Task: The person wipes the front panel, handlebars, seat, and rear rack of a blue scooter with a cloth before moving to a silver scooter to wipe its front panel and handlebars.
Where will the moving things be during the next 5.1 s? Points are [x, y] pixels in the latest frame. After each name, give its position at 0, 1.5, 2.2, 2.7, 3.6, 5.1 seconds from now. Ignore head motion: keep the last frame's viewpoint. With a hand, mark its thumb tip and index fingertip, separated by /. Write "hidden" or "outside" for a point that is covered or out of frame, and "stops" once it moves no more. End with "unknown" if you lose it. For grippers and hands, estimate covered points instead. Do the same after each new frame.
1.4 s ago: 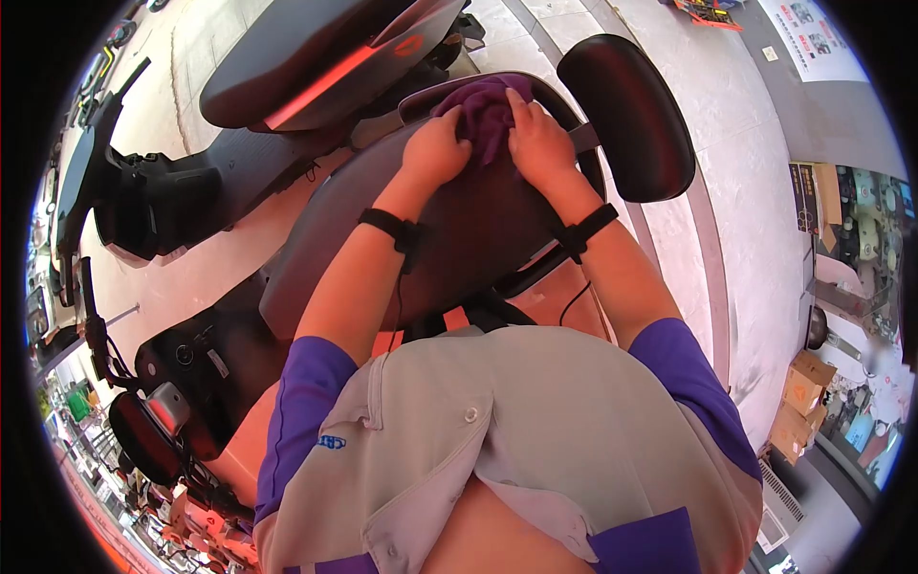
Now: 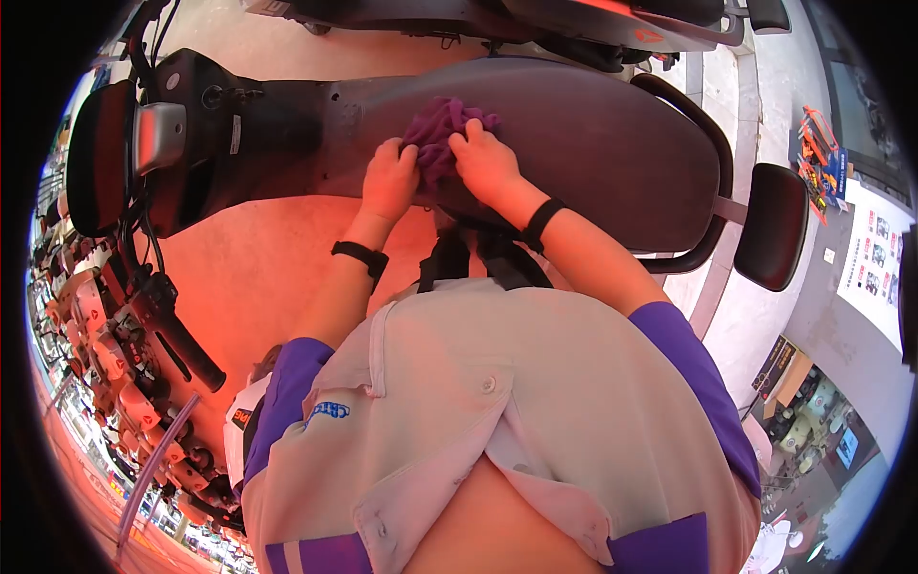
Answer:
purple cloth: [439, 132] [418, 191] [725, 304] [706, 242] [710, 239] [689, 219]
left hand: [414, 162]/[413, 148] [450, 219]/[451, 204] [711, 297]/[709, 295] [694, 229]/[705, 211] [699, 254]/[703, 245] [663, 224]/[667, 217]
right hand: [460, 155]/[459, 148] [435, 210]/[427, 211] [741, 312]/[746, 299] [737, 232]/[742, 221] [712, 242]/[721, 236] [672, 234]/[698, 211]

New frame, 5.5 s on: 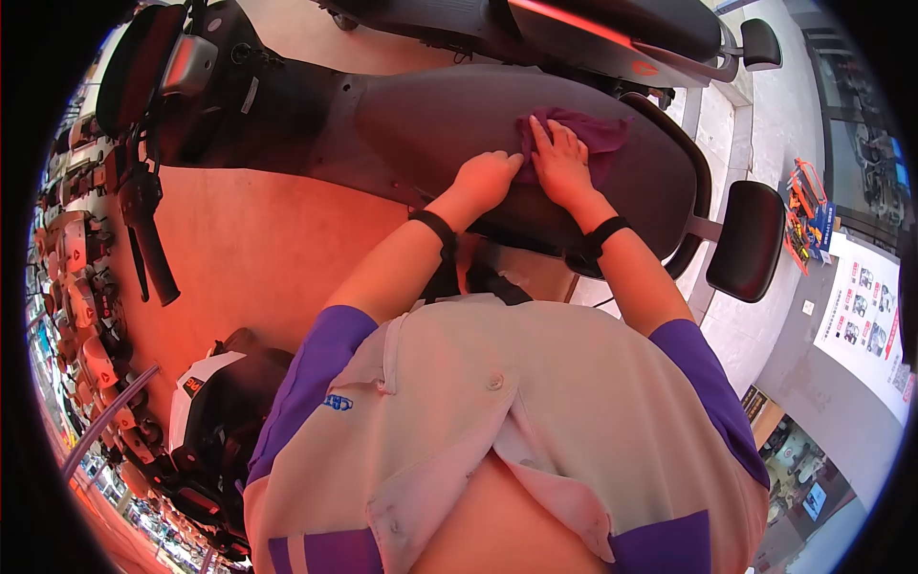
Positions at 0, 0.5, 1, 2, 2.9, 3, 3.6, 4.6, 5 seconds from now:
purple cloth: [578, 133] [425, 138] [626, 236] [687, 289] [676, 288] [678, 294] [686, 276] [699, 281] [763, 279]
left hand: [507, 170]/[514, 164] [413, 200]/[414, 201] [578, 275]/[578, 276] [679, 283]/[678, 278] [673, 284]/[669, 283] [663, 295]/[660, 293] [686, 274]/[683, 267] [685, 306]/[692, 302] [739, 319]/[747, 315]
right hand: [534, 156]/[533, 120] [416, 188]/[408, 185] [601, 276]/[597, 266] [698, 291]/[708, 280] [672, 291]/[680, 284] [679, 295]/[682, 289] [707, 247]/[708, 235] [710, 271]/[701, 255] [765, 281]/[765, 252]

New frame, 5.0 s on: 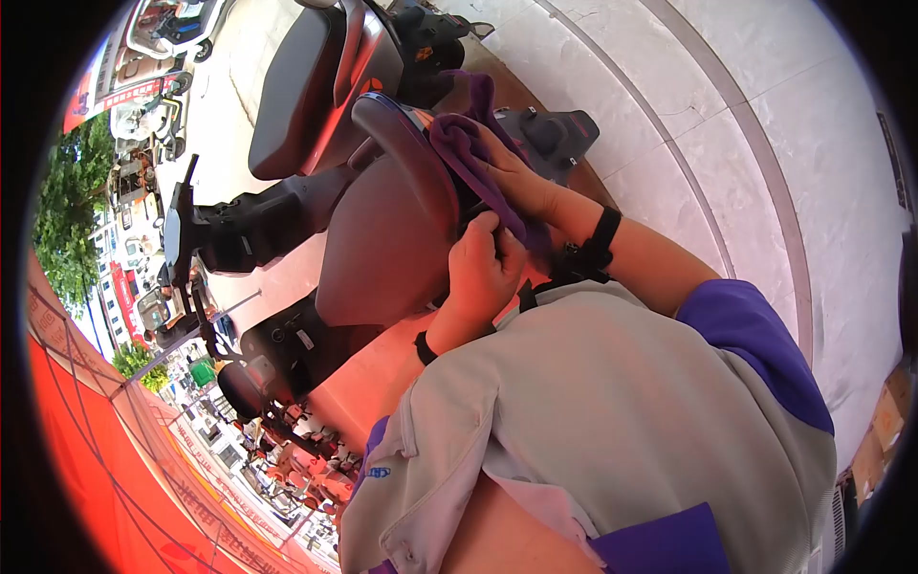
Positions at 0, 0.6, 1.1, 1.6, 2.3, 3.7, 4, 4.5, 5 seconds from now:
purple cloth: [470, 155] [463, 178] [439, 153] [440, 129] [444, 134] [481, 194] [435, 240] [431, 249] [477, 140]
left hand: [509, 236]/[502, 224] [454, 255]/[440, 238] [441, 243]/[435, 221] [455, 196]/[445, 171] [452, 198]/[445, 177] [461, 285]/[455, 273] [462, 290]/[456, 282] [460, 289]/[458, 278] [485, 222]/[486, 201]
right hand: [460, 163]/[449, 120] [459, 155]/[448, 146] [439, 148]/[425, 124] [421, 107]/[404, 102] [431, 147]/[409, 114] [471, 194]/[472, 168] [447, 228]/[413, 201] [449, 248]/[402, 233] [466, 138]/[447, 135]

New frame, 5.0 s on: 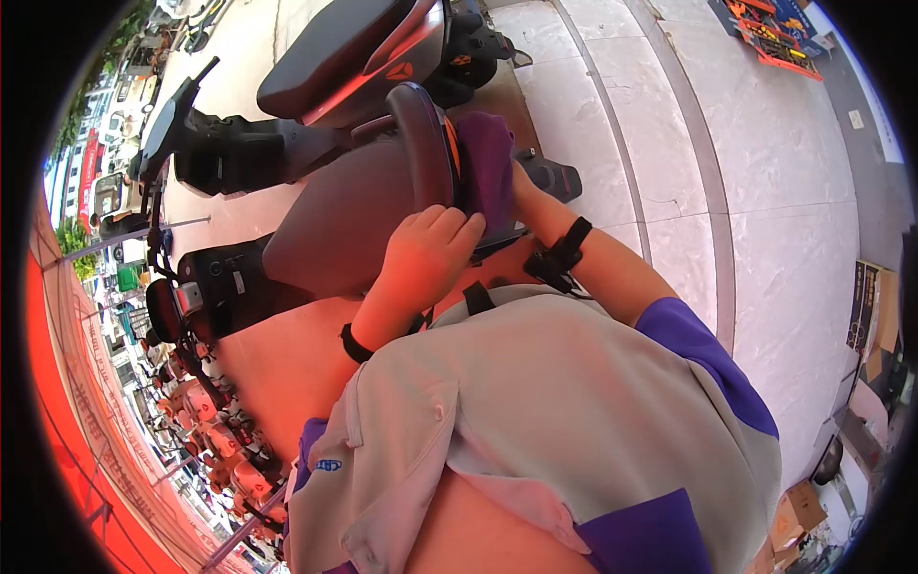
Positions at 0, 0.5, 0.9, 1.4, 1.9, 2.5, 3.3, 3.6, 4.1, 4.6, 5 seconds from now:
purple cloth: [486, 166] [500, 194] [466, 244] [357, 325] [240, 407] [201, 393] [198, 411] [149, 367] [162, 325] [161, 331] [166, 334]
left hand: [468, 240]/[477, 224] [477, 268]/[489, 253] [423, 286]/[428, 276] [334, 350]/[335, 343] [238, 430]/[236, 427] [209, 396]/[197, 399] [196, 413]/[195, 411] [150, 384]/[144, 379] [173, 348]/[169, 338] [173, 346]/[170, 346] [175, 350]/[173, 348]
right hand: [473, 159]/[458, 148] [502, 159]/[479, 159] [481, 201]/[475, 194] [371, 299]/[372, 291] [230, 376]/[228, 375] [205, 394]/[196, 389] [194, 404]/[191, 398] [145, 352]/[140, 347] [164, 321]/[158, 320] [164, 328]/[157, 327] [167, 330]/[161, 327]

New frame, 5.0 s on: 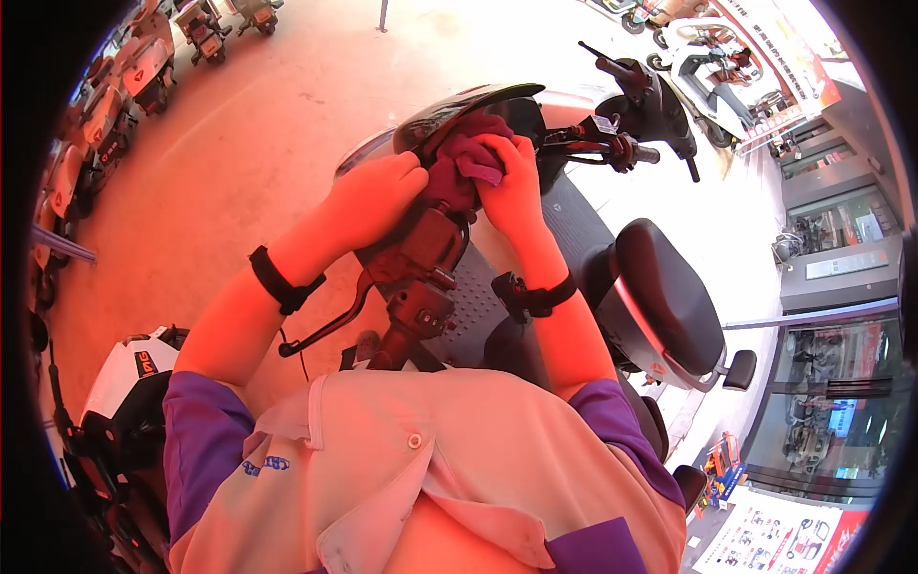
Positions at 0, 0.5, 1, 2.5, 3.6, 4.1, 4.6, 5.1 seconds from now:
purple cloth: [462, 164] [460, 163] [454, 156] [448, 166] [475, 156] [474, 206] [476, 199] [518, 245]
left hand: [411, 192]/[415, 181] [393, 211]/[428, 186] [402, 207]/[427, 189] [399, 202]/[406, 198] [425, 173]/[430, 163] [404, 201]/[412, 193] [412, 200]/[421, 197] [470, 185]/[480, 183]
right hand: [468, 166]/[476, 141] [466, 176]/[475, 148] [467, 163]/[479, 136] [454, 174]/[464, 144] [492, 140]/[515, 119] [481, 221]/[473, 197] [466, 210]/[478, 179] [529, 237]/[530, 214]

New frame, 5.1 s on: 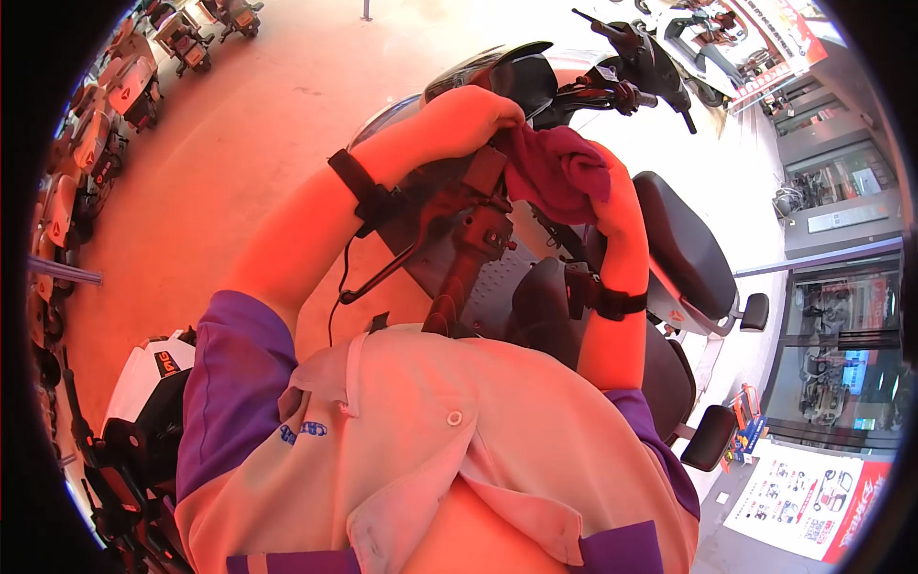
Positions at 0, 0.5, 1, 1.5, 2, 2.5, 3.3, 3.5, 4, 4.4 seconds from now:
purple cloth: [556, 169] [554, 214] [549, 193] [401, 214] [438, 255] [465, 299] [488, 310] [484, 296] [502, 299] [463, 290]
left hand: [510, 120]/[517, 119] [534, 153]/[541, 155] [509, 154]/[525, 150] [379, 208]/[389, 209] [400, 237]/[408, 227] [432, 273]/[439, 253] [454, 303]/[459, 268] [447, 306]/[450, 286] [476, 306]/[484, 289] [431, 323]/[437, 310]
right hand: [567, 159]/[563, 143] [551, 204]/[554, 182] [562, 183]/[559, 160] [425, 234]/[400, 198] [451, 295]/[443, 254] [469, 325]/[486, 289] [486, 320]/[510, 291] [486, 310]/[505, 282] [493, 303]/[501, 288] [479, 301]/[489, 279]

